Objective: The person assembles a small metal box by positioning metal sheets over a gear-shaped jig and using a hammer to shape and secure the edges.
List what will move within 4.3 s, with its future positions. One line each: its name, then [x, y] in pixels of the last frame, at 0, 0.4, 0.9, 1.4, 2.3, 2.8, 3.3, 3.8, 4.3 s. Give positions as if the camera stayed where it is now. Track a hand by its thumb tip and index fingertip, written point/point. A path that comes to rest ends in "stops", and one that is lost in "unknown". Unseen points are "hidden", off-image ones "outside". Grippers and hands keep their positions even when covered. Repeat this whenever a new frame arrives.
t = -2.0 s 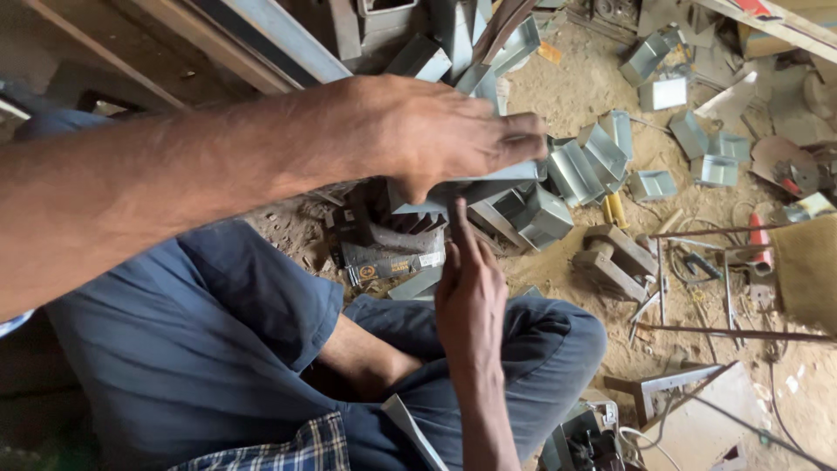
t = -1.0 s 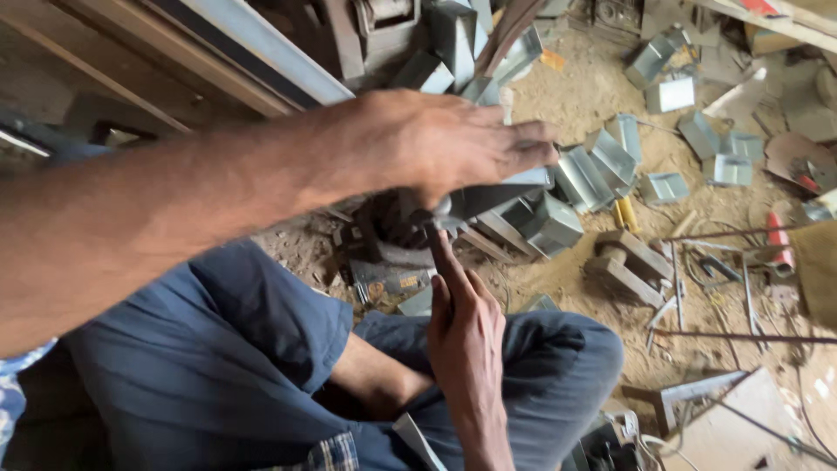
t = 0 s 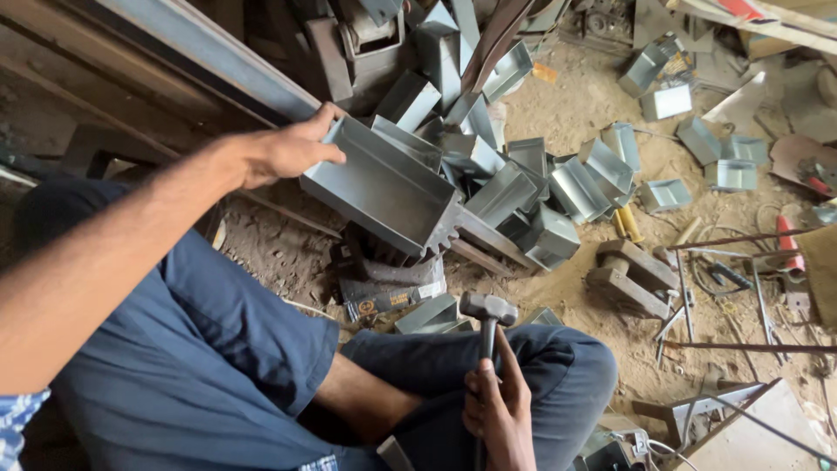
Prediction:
small steel sledge hammer: [488, 310] [481, 306] [475, 302] [502, 204] [540, 146] [515, 57] [443, 57] [431, 87] [529, 175]
long galvanized sheet-metal box: [382, 186] [398, 193] [402, 195] [413, 201] [429, 170] [421, 157] [421, 160] [417, 164] [408, 190]
left hand: [342, 161]/[337, 115] [383, 157]/[374, 119] [389, 254]/[444, 157] [379, 239]/[446, 171] [420, 231]/[431, 122] [426, 221]/[413, 131] [424, 220]/[411, 135] [418, 219]/[409, 130] [375, 228]/[437, 152]
right hand: [484, 366]/[498, 332] [476, 356]/[490, 324] [471, 351]/[485, 322] [519, 289]/[528, 231] [563, 241]/[571, 177] [524, 178]/[544, 109] [465, 168]/[459, 95] [464, 193]/[451, 118] [526, 264]/[556, 219]

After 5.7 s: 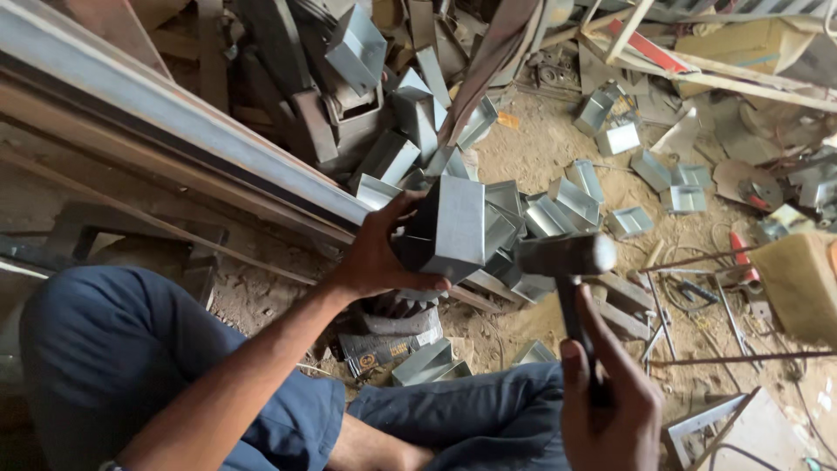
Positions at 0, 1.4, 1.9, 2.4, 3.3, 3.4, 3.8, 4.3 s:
small steel sledge hammer: [565, 256] [544, 99] [551, 109] [624, 75] [573, 86] [665, 24] [550, 137] [538, 89]
right hand: [573, 345]/[590, 293] [560, 213]/[576, 164] [579, 211]/[588, 157] [632, 215]/[656, 150] [594, 205]/[617, 139] [657, 199]/[698, 124] [585, 233]/[588, 174] [561, 202]/[578, 131]

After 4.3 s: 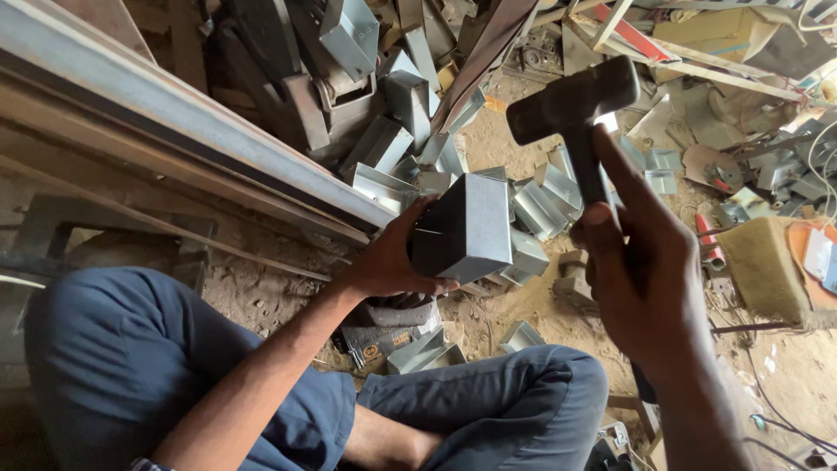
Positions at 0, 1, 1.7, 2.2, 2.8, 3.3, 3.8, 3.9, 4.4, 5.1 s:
small steel sledge hammer: [573, 102] [552, 245] [517, 217] [529, 278] [501, 309] [534, 251] [560, 171] [545, 176] [600, 240] [568, 253]
long galvanized sheet-metal box: [463, 229] [462, 225] [461, 226] [461, 221] [409, 253] [429, 236] [429, 234] [430, 233] [419, 256] [440, 209]
left hand: [452, 293]/[440, 196] [451, 290]/[442, 193] [452, 287]/[440, 193] [460, 269]/[441, 188] [436, 257]/[423, 217] [434, 262]/[421, 219] [438, 259]/[421, 220] [436, 259]/[418, 219] [447, 270]/[438, 212] [464, 262]/[412, 184]
right hand: [595, 214]/[610, 144] [586, 339]/[587, 278] [558, 298]/[556, 238] [535, 340]/[545, 299] [505, 362]/[513, 326] [547, 319]/[554, 279] [555, 251]/[572, 203] [544, 256]/[557, 209] [599, 315]/[619, 267] [583, 339]/[596, 284]

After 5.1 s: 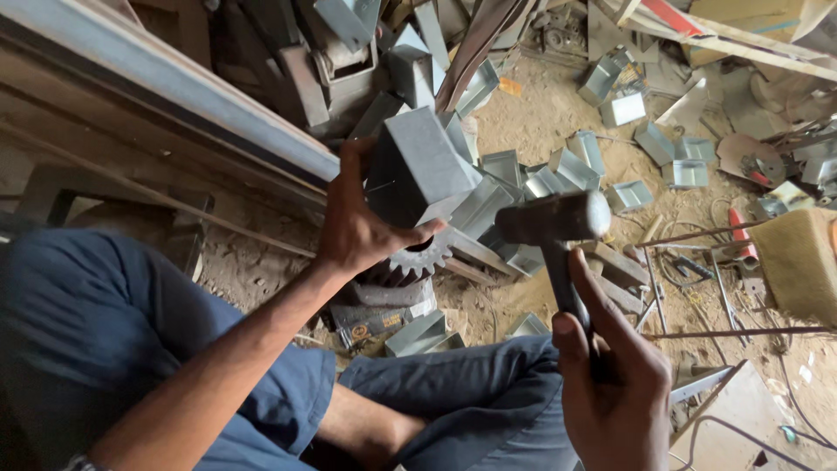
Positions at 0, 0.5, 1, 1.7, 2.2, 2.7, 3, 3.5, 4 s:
small steel sledge hammer: [552, 220] [494, 170] [513, 161] [536, 138] [523, 159] [489, 272] [455, 270] [454, 265] hidden
long galvanized sheet-metal box: [418, 170] [414, 168] [413, 167] [415, 166] [416, 169] [384, 171] [372, 190] [380, 196] [479, 284]
left hand: [443, 230]/[388, 141] [442, 226]/[385, 146] [441, 227]/[386, 146] [439, 227]/[384, 143] [435, 223]/[384, 144] [394, 154]/[362, 145] [358, 163]/[351, 162] [372, 179]/[339, 162] [471, 275]/[454, 245]
right hand: [562, 315]/[582, 255] [520, 263]/[525, 201] [527, 270]/[536, 206] [546, 270]/[561, 200] [527, 268]/[553, 199] [488, 345]/[505, 298] [465, 336]/[471, 289] [478, 324]/[477, 277] [483, 381]/[544, 301]

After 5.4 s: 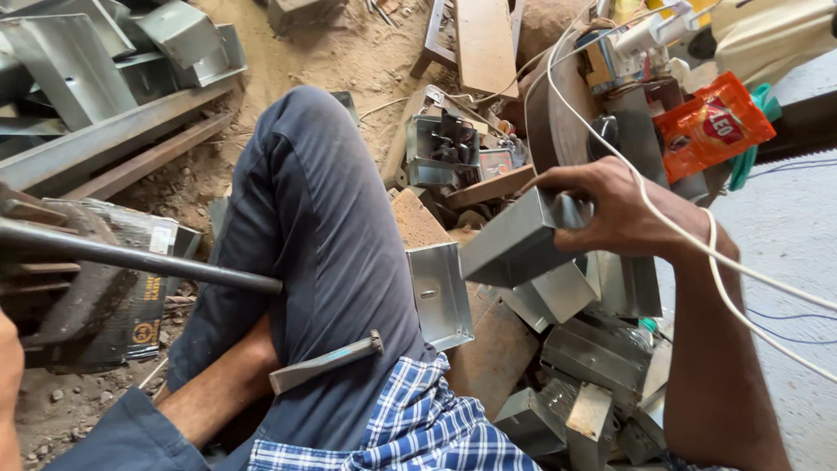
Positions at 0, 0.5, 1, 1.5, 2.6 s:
small galvanized sheet-metal box: [521, 238] [470, 185] [406, 169] outside hidden
left hand: [25, 272]/[23, 260] [28, 259]/outside [65, 283]/[30, 245] [72, 302]/[53, 271] [54, 280]/outside
right hand: [553, 239]/[534, 182] [508, 190]/[503, 124] [407, 148]/[421, 143] outside [386, 45]/[382, 30]

